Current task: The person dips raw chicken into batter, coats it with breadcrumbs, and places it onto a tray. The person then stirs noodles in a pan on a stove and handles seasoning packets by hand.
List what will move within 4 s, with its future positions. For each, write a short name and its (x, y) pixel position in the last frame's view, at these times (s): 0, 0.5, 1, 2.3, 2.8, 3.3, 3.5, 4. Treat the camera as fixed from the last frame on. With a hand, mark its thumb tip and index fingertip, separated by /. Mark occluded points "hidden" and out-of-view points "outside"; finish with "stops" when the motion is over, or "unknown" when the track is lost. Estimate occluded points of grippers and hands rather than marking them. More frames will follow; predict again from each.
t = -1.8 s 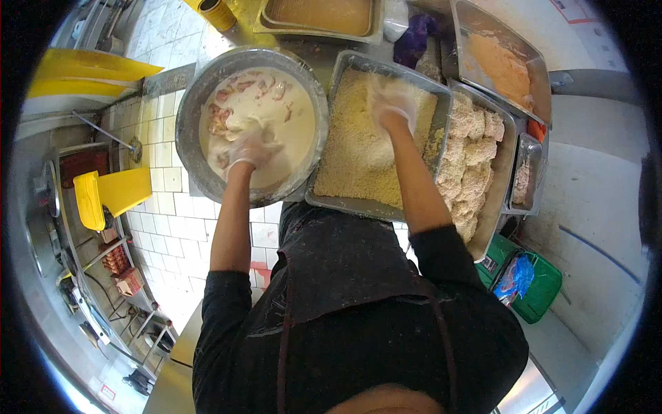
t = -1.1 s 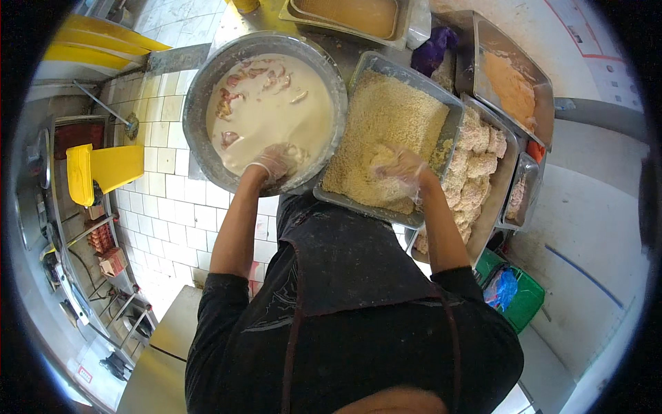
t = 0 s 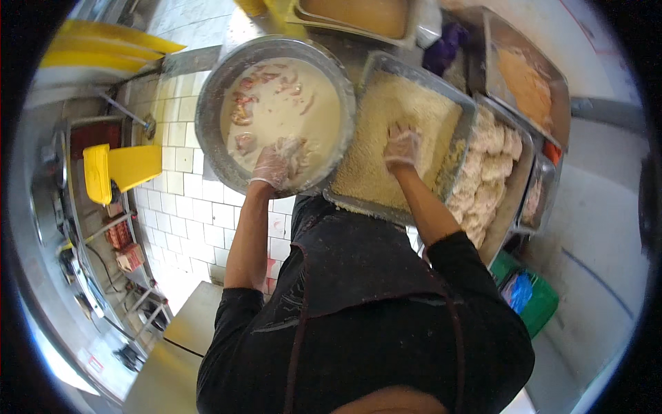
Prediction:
chicken piece: (410, 152) (410, 166) (474, 183) hidden hidden hidden hidden hidden
chicken piece: (294, 155) (288, 165) (286, 153) hidden (399, 171) (400, 141) hidden hidden
left hand: (300, 161)/(302, 144) (289, 169)/(290, 159) (298, 157)/(288, 156) (281, 158)/(279, 147) (304, 162)/(300, 145) (305, 160)/(304, 150) (296, 165)/(293, 156) (321, 151)/(323, 137)
right hand: (387, 133)/(393, 122) (405, 185)/(416, 157) (466, 169)/(477, 165) (376, 133)/(384, 130) (393, 179)/(396, 156) (377, 152)/(367, 153) (419, 125)/(394, 123) (394, 128)/(406, 116)

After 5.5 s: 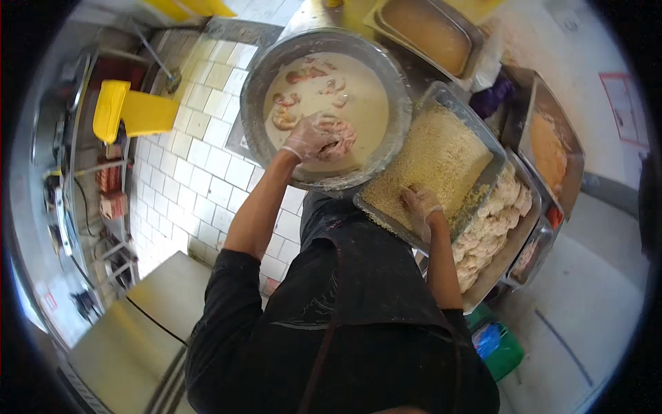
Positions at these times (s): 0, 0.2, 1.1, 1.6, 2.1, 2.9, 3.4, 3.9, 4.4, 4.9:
chicken piece: (336, 137) (334, 126) (316, 95) (304, 103) (316, 111) (333, 136) (345, 142) (345, 145) (342, 145) (331, 138)
left hand: (341, 136)/(342, 125) (328, 125)/(335, 113) (319, 106)/(314, 108) (314, 103)/(323, 95) (323, 122)/(327, 107) (334, 133)/(342, 116) (345, 151)/(355, 136) (350, 157)/(356, 139) (347, 143)/(352, 142) (331, 129)/(338, 127)
right hand: (402, 190)/(405, 199) (407, 190)/(409, 199) (414, 188)/(413, 191) (417, 186)/(414, 189) (420, 183)/(416, 187) stops

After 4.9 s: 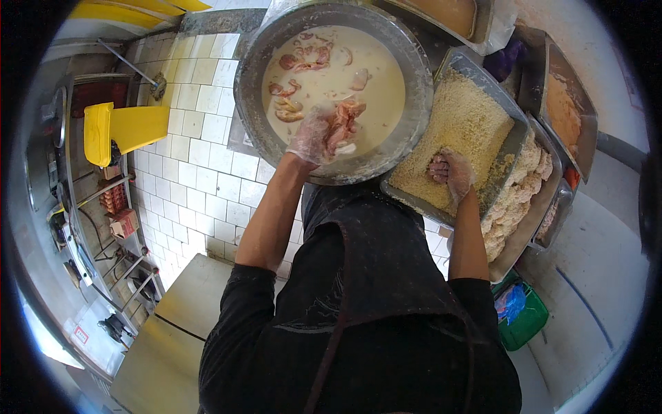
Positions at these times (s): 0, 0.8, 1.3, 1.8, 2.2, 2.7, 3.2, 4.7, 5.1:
chicken piece: (344, 122) (354, 117) (350, 121) (356, 124) (334, 113) (331, 123) (319, 90) (458, 135) (458, 135)
left hand: (343, 112)/(351, 109) (357, 110)/(365, 108) (355, 109)/(358, 112) (353, 111)/(358, 106) (331, 91)/(322, 96) (323, 115)/(319, 113) (305, 107)/(311, 97) (405, 121)/(412, 106) (366, 143)/(354, 117)
right hand: (444, 153)/(439, 157) (447, 151)/(440, 157) (447, 150)/(441, 157) (447, 151)/(440, 156) (449, 150)/(440, 154) (448, 148)/(439, 154) (411, 161)/(421, 154) (437, 158)/(417, 160) (469, 131)/(472, 134)

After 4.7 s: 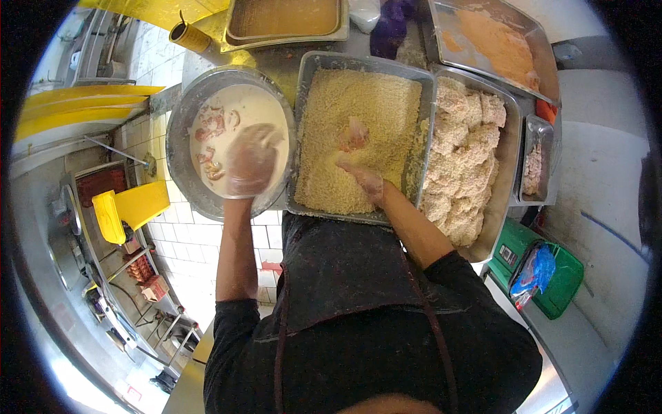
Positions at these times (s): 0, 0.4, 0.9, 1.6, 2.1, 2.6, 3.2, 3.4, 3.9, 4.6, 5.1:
chicken piece: (355, 136) (355, 136) (355, 136) (355, 136) hidden hidden (360, 158) (393, 148) hidden hidden hidden
chicken piece: hidden hidden (270, 178) (265, 182) (267, 177) (266, 178) (263, 183) (256, 187) (255, 181) (347, 125) hidden
left hand: (276, 149)/(278, 133) (275, 175)/(263, 157) (277, 184)/(277, 173) (270, 186)/(270, 178) (264, 183)/(266, 178) (264, 183)/(264, 175) (260, 188)/(260, 184) (256, 186)/(256, 182) (261, 185)/(258, 181) (336, 150)/(341, 136) (251, 170)/(235, 157)
right hand: (343, 161)/(330, 170) (371, 118)/(383, 118) (339, 134)/(349, 119) (359, 164)/(375, 150) (367, 126)/(359, 123) (339, 124)/(350, 115) (359, 171)/(369, 141) (387, 159)/(395, 140) (348, 190)/(355, 179) (354, 169)/(369, 159) (359, 117)/(347, 117)

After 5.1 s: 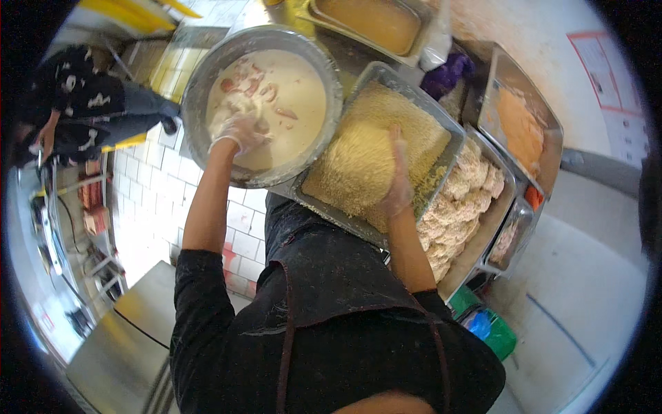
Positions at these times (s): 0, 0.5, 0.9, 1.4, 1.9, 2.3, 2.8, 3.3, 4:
left hand: (266, 136)/(254, 117) (294, 157)/(297, 144) (315, 144)/(310, 135) (293, 152)/(290, 147) (294, 150)/(283, 138) (288, 145)/(278, 129) (287, 149)/(280, 129) (290, 150)/(281, 137) (281, 146)/(272, 145)
right hand: (404, 140)/(387, 134) (351, 151)/(356, 142) (372, 151)/(382, 144) (391, 179)/(394, 159) (371, 161)/(385, 143) (388, 154)/(403, 155) (385, 122)/(397, 123) (372, 143)/(376, 134) (376, 147)/(380, 141)

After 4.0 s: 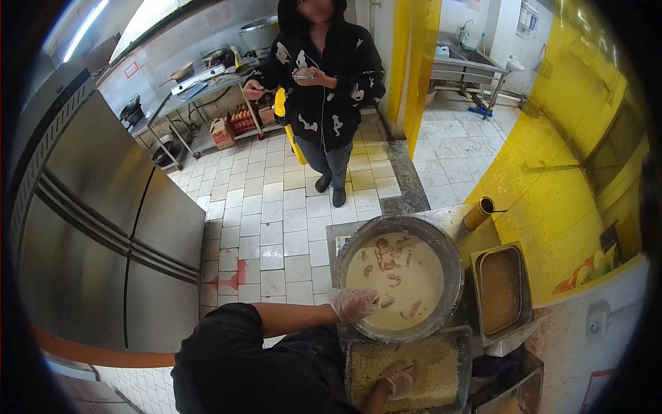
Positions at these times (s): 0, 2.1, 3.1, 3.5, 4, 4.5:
chicken piece: hidden (385, 379) outside hidden hidden hidden
chicken piece: hidden hidden (359, 288) (361, 292) (398, 325) (401, 375)
left hand: (377, 310)/(373, 302) (376, 311)/(372, 306) (369, 296)/(369, 289) (372, 303)/(376, 293) (409, 341)/(423, 331) (401, 350)/(412, 336)
right hand: (408, 366)/(414, 365) (405, 370)/(413, 371) outside (371, 412)/(366, 413) (394, 378)/(396, 378) (370, 369)/(375, 368)

